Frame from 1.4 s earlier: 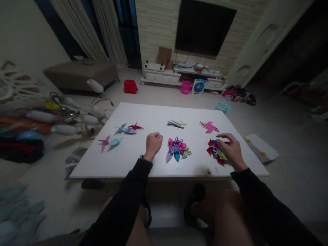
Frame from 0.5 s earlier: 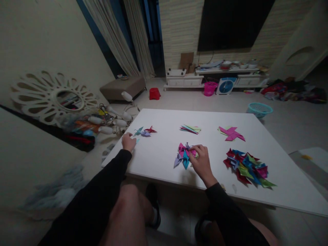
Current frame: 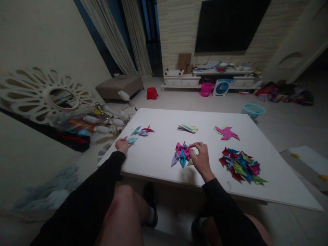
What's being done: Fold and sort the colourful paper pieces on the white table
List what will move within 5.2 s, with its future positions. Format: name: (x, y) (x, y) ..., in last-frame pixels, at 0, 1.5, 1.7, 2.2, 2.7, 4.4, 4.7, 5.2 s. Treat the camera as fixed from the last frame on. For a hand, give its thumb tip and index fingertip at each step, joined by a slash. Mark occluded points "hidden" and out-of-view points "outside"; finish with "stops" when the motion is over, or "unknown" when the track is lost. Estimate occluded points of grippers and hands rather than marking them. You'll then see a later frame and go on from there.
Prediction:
light blue paper crane: hidden (181, 145) (184, 146) (182, 148) (170, 147) stops
pink paper crane: (124, 139) (124, 139) (124, 139) (124, 139) (124, 139) (125, 140) (155, 132) (185, 144)
right hand: (191, 149)/(189, 149) (185, 144)/(186, 146) (189, 144)/(190, 147) (185, 147)/(184, 148) (186, 148)/(185, 145) (189, 148)/(188, 148) (190, 147)/(188, 147) (195, 145)/(195, 145)

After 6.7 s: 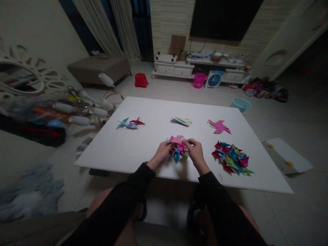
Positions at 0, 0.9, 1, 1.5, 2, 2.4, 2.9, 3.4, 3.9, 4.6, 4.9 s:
pink paper crane: (177, 141) (174, 145) (179, 141) (190, 147) (180, 163) (176, 161) (178, 161) stops
lavender paper crane: (132, 126) (132, 126) (132, 126) (132, 126) (132, 126) (132, 126) (132, 126) (133, 126) (136, 125) (175, 146) (177, 146)
left hand: (178, 144)/(178, 145) (172, 146)/(171, 150) (172, 143)/(171, 149) (165, 137)/(167, 139) (164, 139)/(165, 141) (160, 136)/(160, 137) (150, 134)/(149, 135) (135, 126)/(133, 126) (140, 127)/(139, 125) (175, 144)/(170, 141) (176, 144)/(173, 139)
right hand: (182, 140)/(183, 144) (180, 148)/(177, 147) (184, 143)/(182, 143) (195, 147)/(196, 149) (185, 162)/(185, 162) (182, 164)/(182, 162) (184, 164)/(186, 163) (189, 163)/(188, 161) (190, 162)/(189, 160) (179, 148)/(179, 146) (180, 144)/(180, 145)

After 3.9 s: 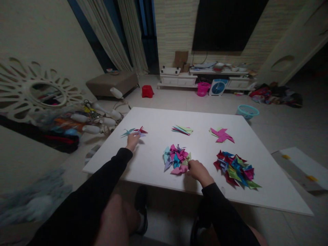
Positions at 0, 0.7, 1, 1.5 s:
lavender paper crane: (139, 134) (174, 155) (175, 154) (156, 150)
left hand: (142, 136)/(141, 134) (172, 153)/(168, 150) (173, 153)/(171, 148) (154, 148)/(153, 143)
right hand: (190, 172)/(189, 169) (177, 157)/(177, 155) (177, 153)/(178, 154) (182, 155)/(182, 153)

